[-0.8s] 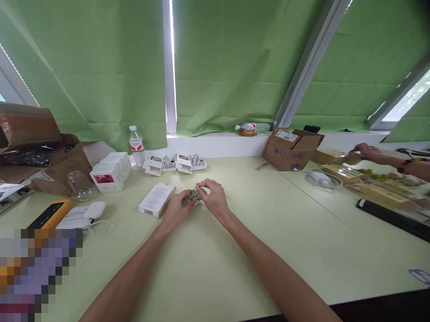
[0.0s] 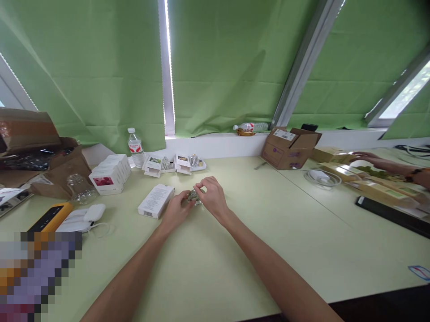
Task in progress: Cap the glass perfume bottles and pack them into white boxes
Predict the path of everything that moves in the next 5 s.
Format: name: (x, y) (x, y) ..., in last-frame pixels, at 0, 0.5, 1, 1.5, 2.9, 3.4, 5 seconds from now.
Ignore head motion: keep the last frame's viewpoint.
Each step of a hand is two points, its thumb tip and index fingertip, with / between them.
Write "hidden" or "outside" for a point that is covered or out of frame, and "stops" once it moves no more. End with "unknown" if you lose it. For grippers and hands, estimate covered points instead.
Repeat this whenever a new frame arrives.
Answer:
right hand: (199, 187)/(199, 191) (199, 187)/(199, 190) (198, 186)/(199, 191) (197, 184)/(197, 190) (197, 184)/(196, 185) (197, 184)/(195, 189) (209, 180)/(210, 177)

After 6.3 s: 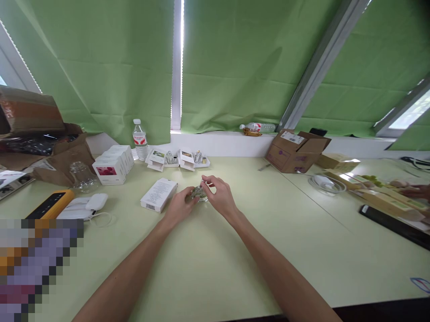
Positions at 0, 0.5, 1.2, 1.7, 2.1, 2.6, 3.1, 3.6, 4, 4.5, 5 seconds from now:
round glass perfume bottle: (199, 194) (199, 194) (198, 194) (198, 194) (198, 194) (198, 194) (198, 193) (202, 193) (209, 189) hidden hidden
small silver perfume cap: (202, 184) (202, 184) (201, 184) (201, 185) (201, 185) (201, 185) (202, 184) (205, 183) (213, 179) stops
white perfume box: (159, 194) (159, 194) (159, 194) (159, 194) (159, 194) (159, 194) (159, 194) (164, 189) (174, 183) (188, 182) (194, 184)
left hand: (199, 198)/(199, 194) (198, 197)/(199, 194) (198, 197)/(199, 193) (198, 198)/(200, 194) (198, 197)/(200, 194) (197, 197)/(199, 195) (197, 195)/(195, 186) (173, 195)/(160, 184) (177, 192)/(167, 176) (189, 193)/(178, 169) (193, 196)/(187, 173)
right hand: (205, 185)/(201, 180) (204, 185)/(201, 180) (203, 186)/(200, 182) (204, 187)/(200, 183) (204, 187)/(200, 184) (204, 187)/(202, 186) (202, 189)/(202, 181) (203, 187)/(208, 193) (212, 182)/(213, 181) (207, 184)/(204, 181) (205, 185)/(205, 175)

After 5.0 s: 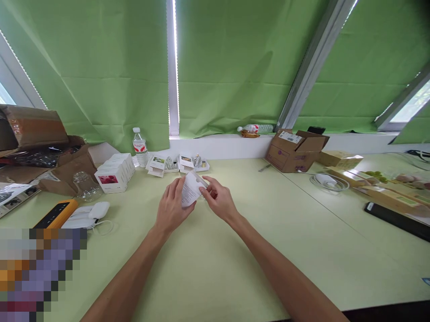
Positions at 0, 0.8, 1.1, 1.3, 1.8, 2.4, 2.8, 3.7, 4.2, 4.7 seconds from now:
round glass perfume bottle: hidden hidden hidden hidden (209, 192) (210, 193) (209, 185) (191, 199) stops
small silver perfume cap: (212, 181) (212, 181) (212, 181) (212, 181) (212, 181) (212, 183) (213, 184) (198, 205) stops
left hand: (192, 200)/(185, 178) (194, 198)/(180, 175) (189, 195)/(184, 177) (189, 198)/(189, 184) (184, 195)/(185, 190) (182, 196)/(184, 195) (181, 198)/(188, 188) (183, 202)/(191, 185) (185, 204)/(186, 186) (181, 203)/(184, 193)
right hand: (203, 189)/(203, 179) (202, 192)/(199, 193) (206, 190)/(201, 191) (205, 194)/(200, 193) (217, 184)/(213, 179) (211, 194)/(213, 191) (208, 189)/(211, 182) (201, 201)/(193, 195) (200, 203)/(194, 198) (198, 205)/(193, 198)

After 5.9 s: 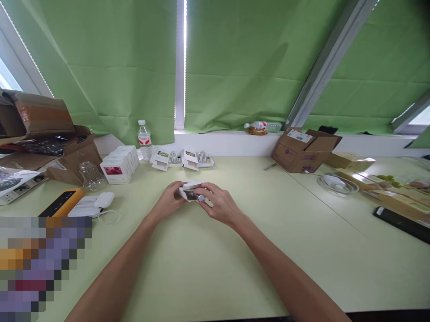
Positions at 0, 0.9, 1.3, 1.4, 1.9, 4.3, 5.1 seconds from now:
small silver perfume cap: (201, 198) (201, 197) (198, 196) (197, 197) (197, 197) (194, 192) (195, 190)

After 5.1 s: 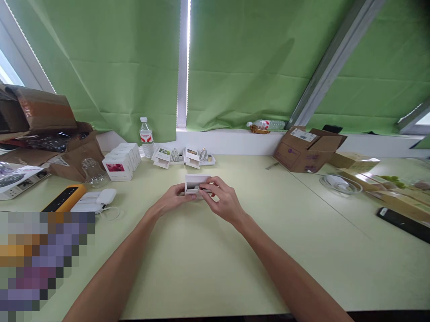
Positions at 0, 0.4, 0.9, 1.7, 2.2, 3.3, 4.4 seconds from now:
left hand: (197, 196)/(201, 188) (196, 196)/(200, 188) (195, 194)/(199, 188) (185, 180)/(199, 183) (188, 182)/(198, 183) (190, 182)/(198, 184) (185, 185)/(195, 183)

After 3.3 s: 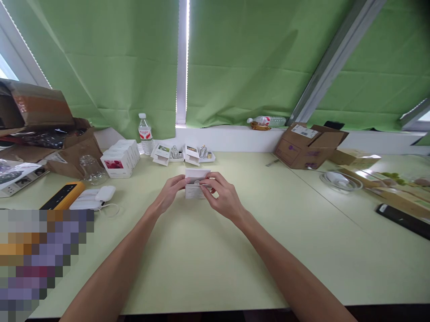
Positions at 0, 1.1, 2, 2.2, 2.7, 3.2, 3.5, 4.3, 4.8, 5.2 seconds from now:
right hand: (204, 189)/(200, 185) (205, 188)/(201, 185) (205, 187)/(200, 182) (204, 188)/(200, 182) (204, 188)/(200, 183) (205, 188)/(201, 184) (205, 187)/(201, 184) (205, 187)/(200, 182) (205, 187)/(201, 177) (206, 187)/(202, 174)

